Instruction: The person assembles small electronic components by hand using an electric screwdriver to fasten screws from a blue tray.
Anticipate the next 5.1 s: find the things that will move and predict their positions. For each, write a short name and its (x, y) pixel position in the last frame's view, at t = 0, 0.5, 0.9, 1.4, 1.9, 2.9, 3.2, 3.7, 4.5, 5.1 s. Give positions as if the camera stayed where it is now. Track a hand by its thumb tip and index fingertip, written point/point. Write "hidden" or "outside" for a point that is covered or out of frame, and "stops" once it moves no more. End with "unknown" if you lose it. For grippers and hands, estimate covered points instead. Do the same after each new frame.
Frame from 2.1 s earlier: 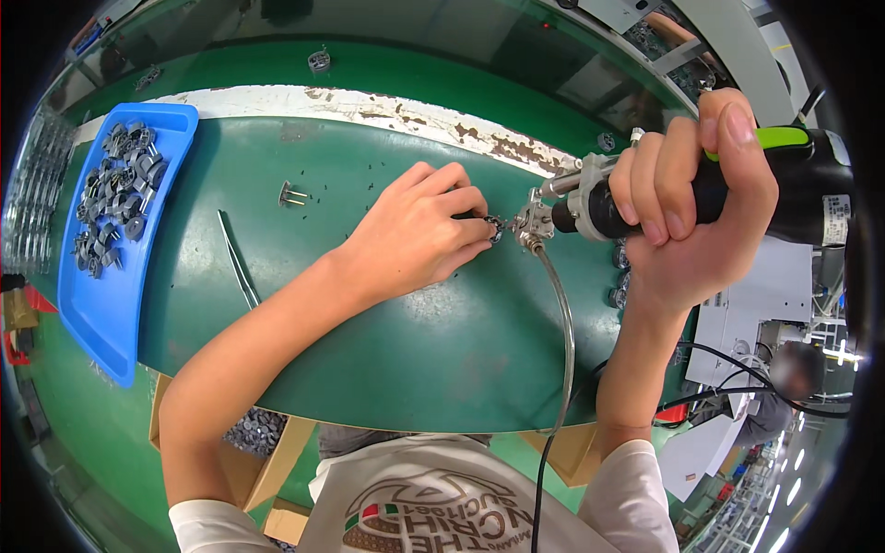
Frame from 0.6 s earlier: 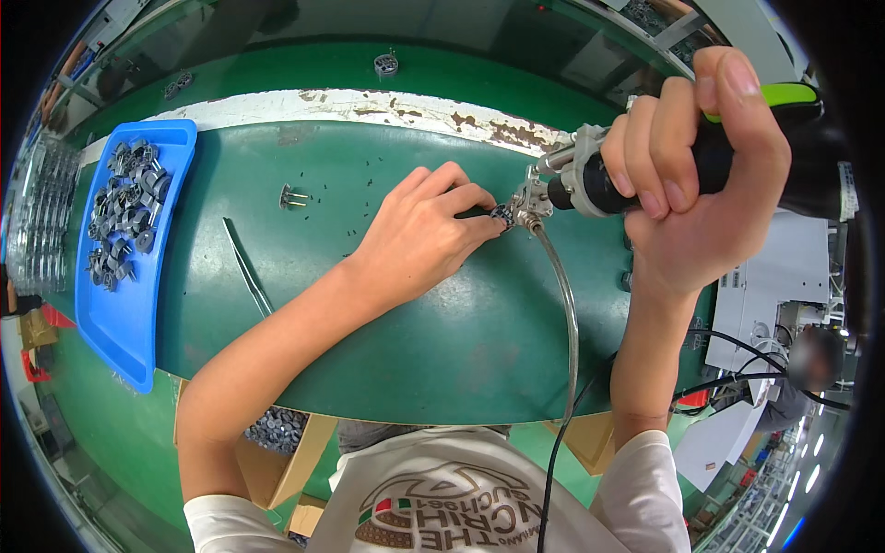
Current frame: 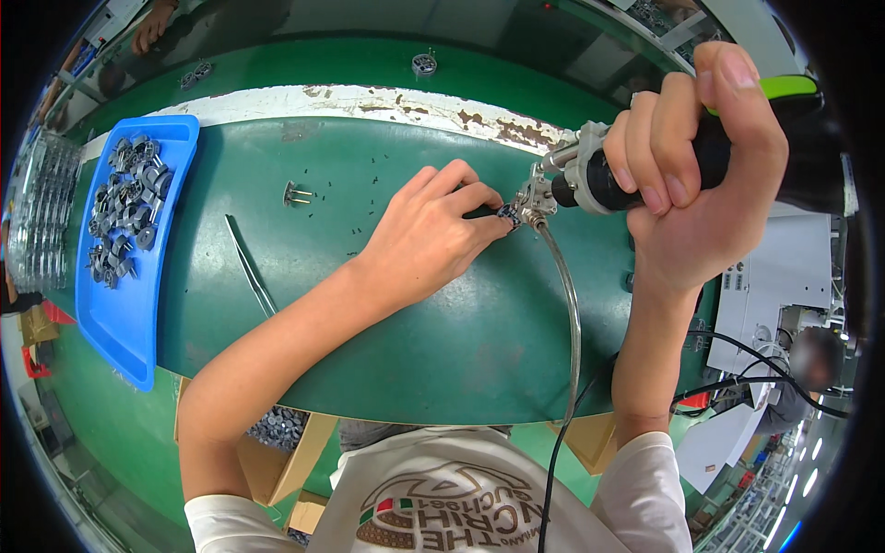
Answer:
black electric screwdriver: (678, 163) (654, 126) (774, 208) (772, 192) (768, 186) (667, 192) (644, 177) (658, 176) (660, 176) (642, 155)
small gray plug: (505, 214) (504, 213) (173, 176) hidden hidden hidden hidden hidden hidden hidden
small gray plug: (425, 64) (425, 64) (425, 64) (425, 64) (561, 111) (484, 220) (487, 218) (497, 223) (463, 209) (465, 207)
left hand: (488, 235)/(501, 223) (482, 234)/(497, 219) (188, 185)/(189, 164) (444, 107)/(449, 91) (508, 131)/(513, 120) (459, 259)/(489, 234) (459, 261)/(488, 236) (460, 264)/(485, 242) (471, 233)/(485, 218) (474, 234)/(487, 217)
right hand: (742, 73)/(676, 79) (716, 51)/(653, 53) unknown

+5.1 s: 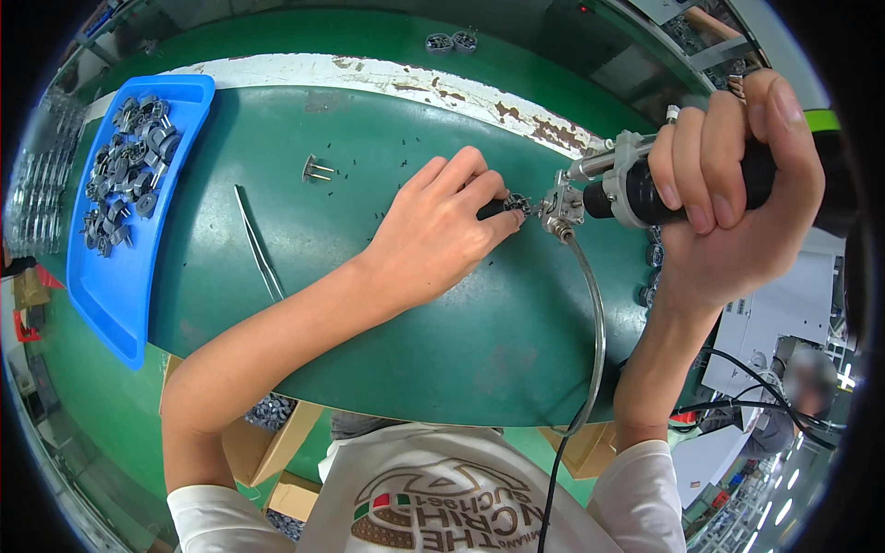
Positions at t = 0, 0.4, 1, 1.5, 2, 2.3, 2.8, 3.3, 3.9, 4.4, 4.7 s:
black electric screwdriver: (698, 182) (793, 249) (797, 234) (789, 232) (771, 250) (735, 232) (714, 209) (717, 204) (742, 239) (717, 218) (712, 217)
small gray plug: (514, 206) (460, 169) hidden hidden hidden hidden hidden hidden hidden hidden hidden
small gray plug: (438, 43) (438, 43) (438, 43) (526, 91) (531, 234) (526, 230) (522, 228) (528, 230) (515, 206) stops
left hand: (495, 230)/(510, 214) (435, 194)/(452, 180) (440, 81)/(439, 60) (505, 113)/(514, 81) (500, 248)/(504, 233) (499, 252)/(504, 234) (500, 253)/(503, 235) (498, 250)/(503, 233) (487, 223)/(495, 209) stops

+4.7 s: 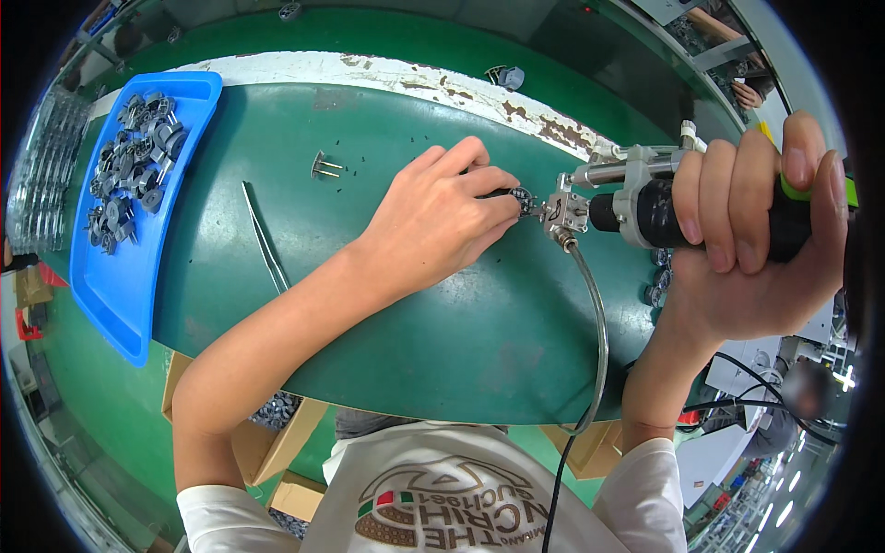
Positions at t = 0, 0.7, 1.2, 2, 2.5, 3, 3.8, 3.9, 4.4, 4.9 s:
black electric screwdriver: (719, 214) (701, 181) (807, 272) (804, 249) (806, 253) (818, 266) (784, 271) (765, 262) (725, 242) (719, 239)
small gray plug: (521, 202) (521, 202) (191, 136) hidden hidden hidden hidden hidden hidden hidden
small gray plug: (509, 77) (509, 77) (509, 77) (495, 63) hidden hidden (283, 181) stops
small gray plug: (289, 11) (289, 11) (289, 11) (289, 11) (289, 11) (289, 11) (555, 247) (552, 245) (532, 236) (530, 236)
left hand: (499, 223)/(507, 209) (502, 221)/(507, 210) (220, 142)/(224, 122) (500, 65)/(492, 49) (276, 142)/(281, 108) (380, 67)/(383, 45) (506, 260)/(522, 245) stops
right hand: (830, 175)/(799, 171) (806, 103)/(761, 123) unknown

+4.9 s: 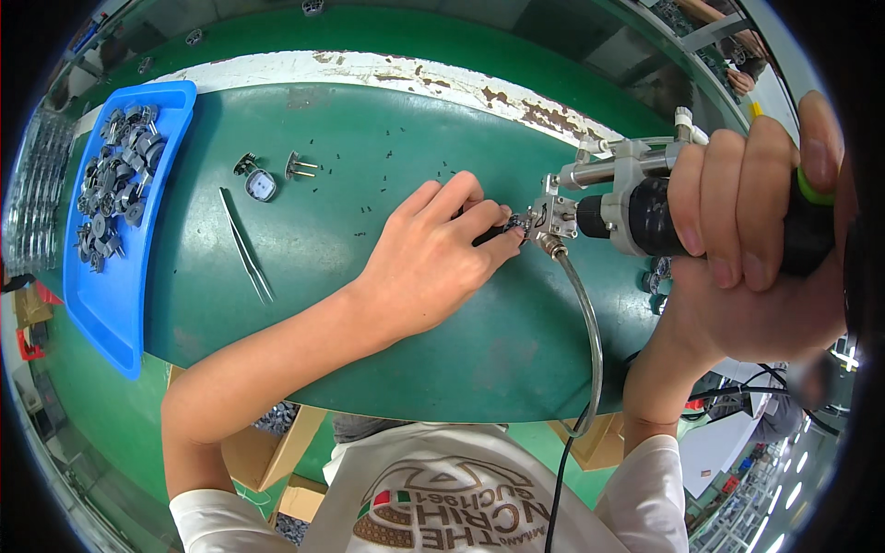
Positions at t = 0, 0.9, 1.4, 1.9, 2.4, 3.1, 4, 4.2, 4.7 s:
black electric screwdriver: (722, 218) (778, 216) (732, 207) (720, 204) (698, 181) (819, 254) (817, 205) (820, 216) (796, 193)
small gray plug: (260, 185) (260, 185) (260, 185) (260, 185) (260, 185) hidden (272, 173) (290, 171) (85, 238)
small gray plug: (513, 225) (510, 222) (502, 207) (502, 206) (501, 206) (285, 135) hidden hidden hidden
left hand: (492, 256)/(507, 238) (493, 245)/(500, 227) (491, 230)/(492, 210) (491, 231)/(492, 210) (493, 232)/(492, 211) (292, 148)/(289, 126) (297, 174)/(287, 133) (316, 162)/(317, 142) (103, 201)/(98, 187)

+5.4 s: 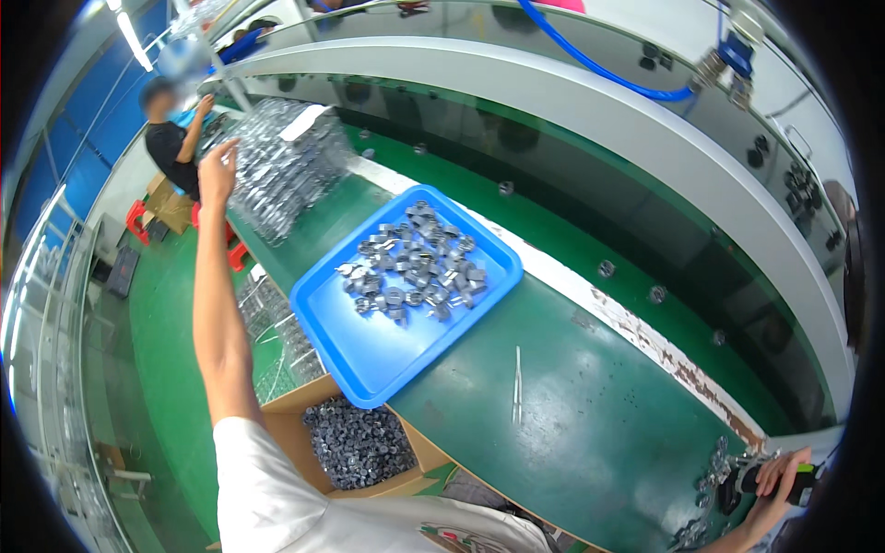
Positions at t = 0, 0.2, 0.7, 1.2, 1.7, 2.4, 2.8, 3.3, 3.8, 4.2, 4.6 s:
black electric screwdriver: (767, 480) (770, 491) (786, 485) (765, 480) (753, 467) (744, 451) (742, 444) (759, 469) (743, 453) (744, 442) (765, 479)
small gray plug: (657, 293) (657, 293) (677, 303) (663, 438) (663, 438) (662, 436) (664, 437) (665, 427) stops
left hand: (242, 146)/(241, 135) (343, 139)/(352, 124) (667, 311)/(669, 302) (642, 451)/(652, 444) (628, 445)/(649, 445) (632, 446)/(652, 444) (630, 445)/(652, 444) (636, 429)/(651, 429) (640, 430)/(652, 429) (640, 430)/(654, 429) (637, 422)/(650, 421)

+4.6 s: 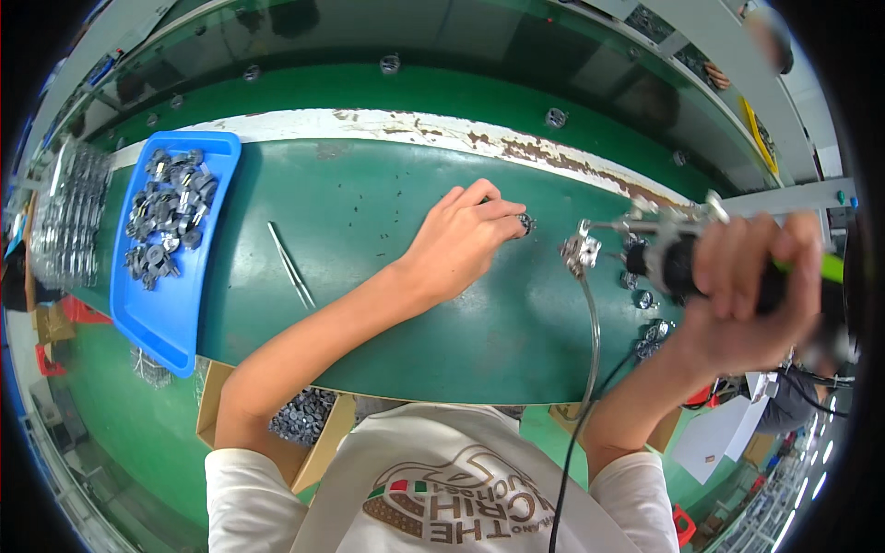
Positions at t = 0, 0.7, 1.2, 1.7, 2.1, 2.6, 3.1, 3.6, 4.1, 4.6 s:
black electric screwdriver: (733, 272) (715, 233) (704, 192) (684, 190) (647, 176) (631, 167) (609, 146) (661, 169) (625, 153) (618, 148)
small gray plug: (556, 118) (556, 118) (457, 76) (517, 219) (513, 216) (514, 215) (512, 211) (497, 188) stops
left hand: (491, 236)/(509, 228) (346, 121)/(351, 105) (444, 87)/(449, 79) (489, 236)/(507, 225) (488, 236)/(506, 227) (492, 237)/(508, 226) (488, 236)/(507, 224) (482, 208)/(495, 196) (487, 209)/(496, 197) (490, 209)/(497, 197)
right hand: (807, 244)/(772, 243) (732, 203)/(685, 157) (731, 136)/(698, 162) (743, 134)/(706, 152) (689, 107)/(654, 134) (672, 97)/(637, 126) (644, 68)/(627, 120) (731, 107)/(695, 132) (675, 81)/(646, 111) (659, 73)/(634, 110)

